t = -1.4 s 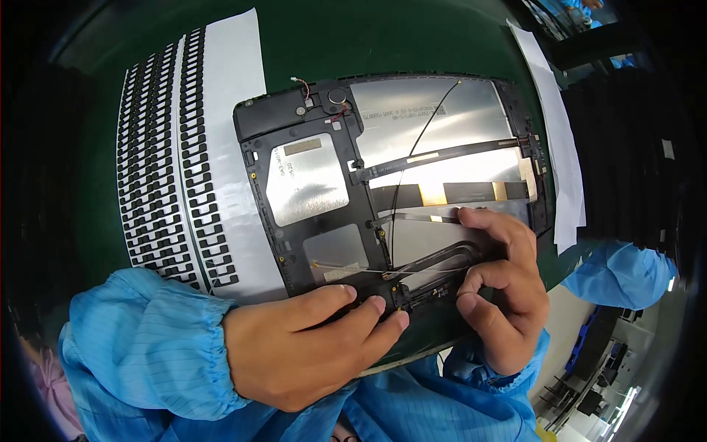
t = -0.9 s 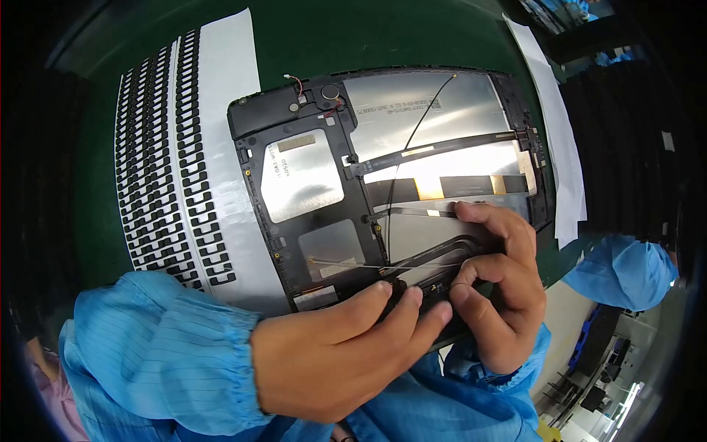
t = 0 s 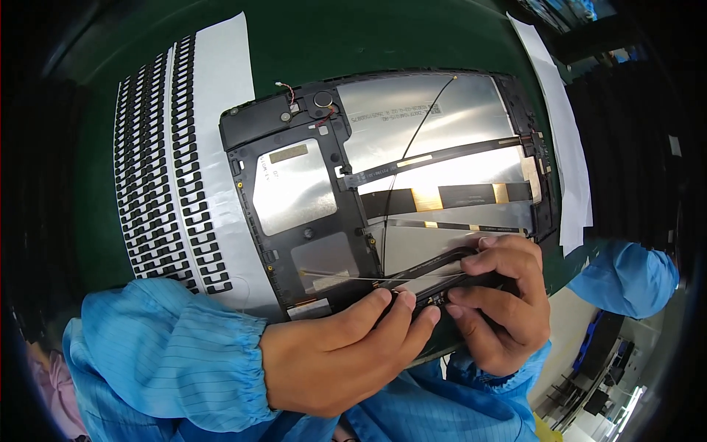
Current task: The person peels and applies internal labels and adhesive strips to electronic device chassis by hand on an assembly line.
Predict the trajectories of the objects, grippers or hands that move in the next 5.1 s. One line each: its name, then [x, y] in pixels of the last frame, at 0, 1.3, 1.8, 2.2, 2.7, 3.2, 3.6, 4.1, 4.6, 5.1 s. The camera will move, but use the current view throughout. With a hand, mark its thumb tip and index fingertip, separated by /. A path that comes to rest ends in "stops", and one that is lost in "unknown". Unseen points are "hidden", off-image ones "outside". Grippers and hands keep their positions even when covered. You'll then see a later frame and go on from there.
black tablet chassis with foam pad: [384, 190] [403, 194] [403, 194] [404, 170] [409, 176] [406, 175] [409, 175] [407, 173] [401, 166] [403, 184]
left hand: [378, 354]/[396, 329] [214, 305]/[214, 238] [253, 334]/[276, 269] [430, 310]/[456, 288] [437, 310]/[466, 292] [463, 312]/[487, 283] [468, 305]/[495, 273] [465, 312]/[496, 273] [457, 306]/[495, 274] [299, 327]/[233, 217]
right hand: [454, 311]/[459, 296] [244, 338]/[241, 333] [607, 295]/[599, 272] [545, 262]/[548, 254] [529, 264]/[532, 255] [520, 262]/[523, 253] [528, 267]/[540, 248] [516, 268]/[525, 253] [512, 257]/[521, 244] [529, 203]/[541, 171]

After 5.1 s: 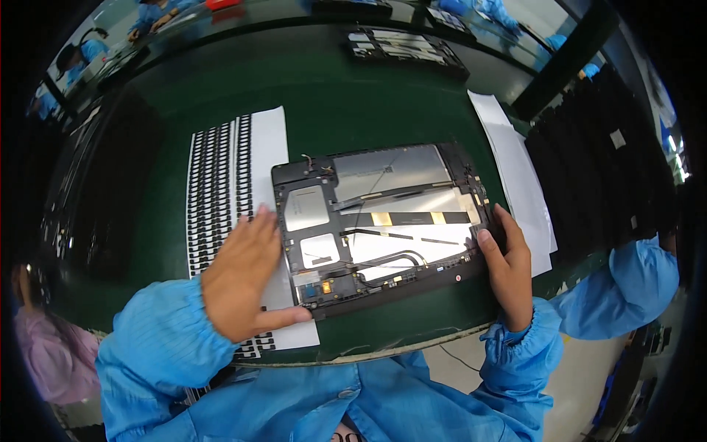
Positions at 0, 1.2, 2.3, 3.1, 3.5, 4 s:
black tablet chassis with foam pad: [381, 223] [73, 172] stops
black tablet chassis with foam pad: [403, 49] [403, 49] [340, 47] [332, 48] [323, 3] [450, 207]
mostly peeled white sheet of black adhesive labels: [263, 193] [263, 193] [263, 193] [263, 193] [263, 193] [290, 224]
left hand: [300, 317]/[270, 229] [81, 231]/[43, 249] [236, 86]/[222, 46] [279, 71]/[267, 44] [235, 40]/outside [280, 261]/[291, 180]
right hand: [482, 233]/[495, 210] [114, 60]/[126, 63] [393, 32]/[388, 40] [389, 38]/[404, 52] [444, 5]/[425, 3] [557, 214]/[534, 200]

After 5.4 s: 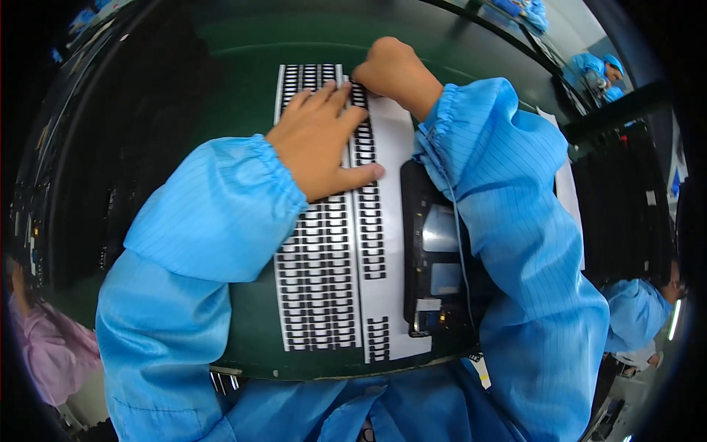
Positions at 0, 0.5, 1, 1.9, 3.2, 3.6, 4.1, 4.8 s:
black tablet chassis with foam pad: [447, 254] [447, 254] [456, 252] [448, 254] [439, 245] [426, 257] stops
left hand: [370, 168]/[358, 108] [397, 235]/[438, 178] [422, 341]/[448, 334] [431, 356]/[444, 343] [404, 335]/[438, 319] [356, 185]/[359, 131] [371, 158]/[369, 101] [401, 154]/[437, 100]
right hand: [367, 71]/[374, 68] [565, 317]/[566, 311] [494, 336]/[501, 328] [491, 333]/[498, 327] [486, 329]/[506, 314] [509, 217]/[507, 185] [362, 90]/[370, 85] [618, 293]/[608, 290]

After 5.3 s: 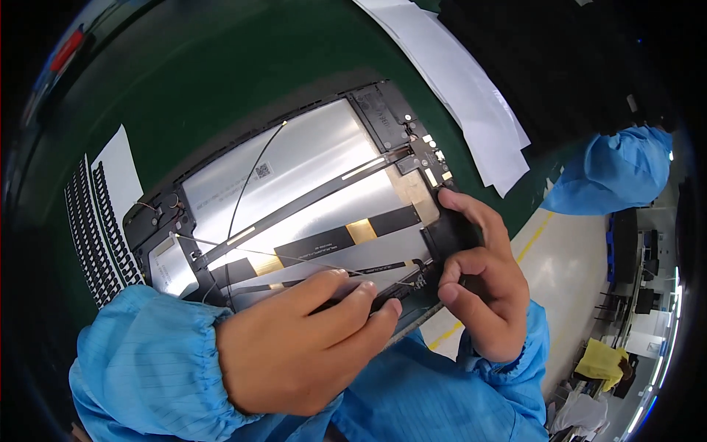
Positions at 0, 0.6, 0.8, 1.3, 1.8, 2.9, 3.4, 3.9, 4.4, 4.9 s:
black tablet chassis with foam pad: [304, 227] [292, 228] [291, 227] [292, 225] [291, 226] [281, 208] [307, 201] [288, 196] [266, 210] [154, 205]
left hand: [349, 349]/[369, 322] [337, 351]/[362, 329] [334, 349]/[359, 328] [350, 344]/[370, 318] [356, 340]/[370, 314] [357, 340]/[382, 311] [236, 368]/[162, 298] [230, 363]/[155, 277] [199, 387]/[119, 287] [127, 399]/[59, 303]
right hand: [445, 295]/[447, 285] [434, 291]/[437, 285] [434, 291]/[437, 285] [429, 285]/[430, 275] [433, 293]/[434, 271] [421, 265]/[436, 240] [458, 205]/[461, 157] [443, 281]/[441, 143] [419, 287]/[424, 164] [372, 292]/[379, 117]

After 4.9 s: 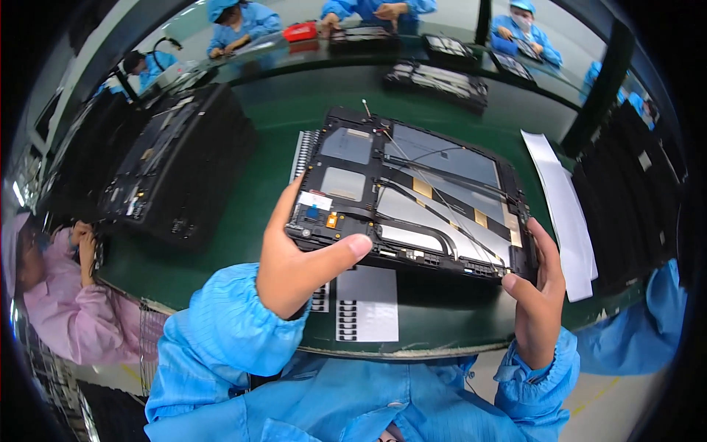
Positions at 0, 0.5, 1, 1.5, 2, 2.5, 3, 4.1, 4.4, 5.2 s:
black tablet chassis with foam pad: [411, 197] [285, 118] [120, 114] [155, 152] [160, 156] [156, 139] stops
black tablet chassis with foam pad: [436, 83] [436, 83] [436, 83] [436, 83] [436, 83] [436, 83] [436, 83] [358, 92] [369, 97] [368, 65]
left hand: [367, 241]/[338, 175] [216, 193]/[209, 148] [82, 194]/[77, 173] [152, 204]/[112, 211] [131, 216]/[116, 207] [164, 188]/[160, 157] [161, 190]/[162, 157] [319, 85]/[297, 79] [332, 110]/[303, 87] [326, 85]/[302, 56]
right hand: [508, 279]/[531, 221] [459, 134]/[462, 70] [213, 1]/[218, 10] [212, 67]/[219, 73] [219, 70]/[228, 77] [187, 139]/[188, 124] [183, 147]/[188, 127] [402, 94]/[409, 102] [419, 90]/[428, 101] [416, 69]/[430, 73]

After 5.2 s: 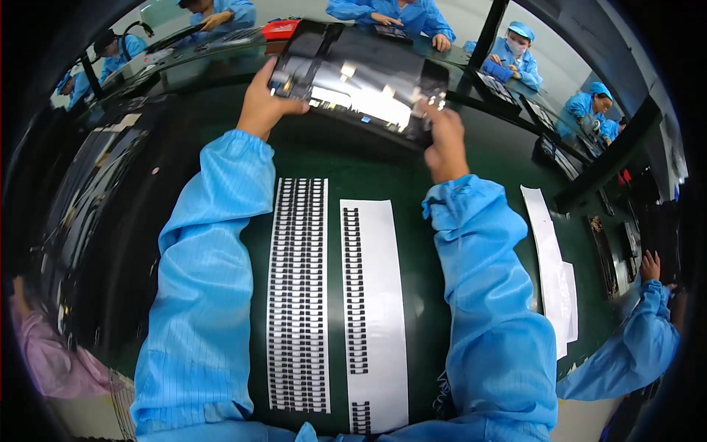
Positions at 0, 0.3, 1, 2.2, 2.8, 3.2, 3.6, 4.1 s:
black tablet chassis with foam pad: [359, 83] [425, 85] [470, 260] [459, 275] [470, 271] [456, 265] stops
mostly peeled white sheet of black adhesive labels: [373, 315] [373, 315] [386, 328] [365, 314] stops
left hand: [308, 108]/[281, 65] [347, 79]/[305, 19] [360, 396]/[384, 360] [353, 267]/[350, 234] [418, 351]/[440, 337] [418, 351]/[435, 341] [421, 353]/[437, 345] [428, 355]/[440, 348]
right hand: [420, 100]/[431, 104] [522, 116]/[513, 111] [543, 275]/[541, 271] [494, 217]/[484, 215] [485, 333]/[486, 329] [485, 331]/[485, 326] [480, 331]/[483, 326] [491, 335]/[493, 328]

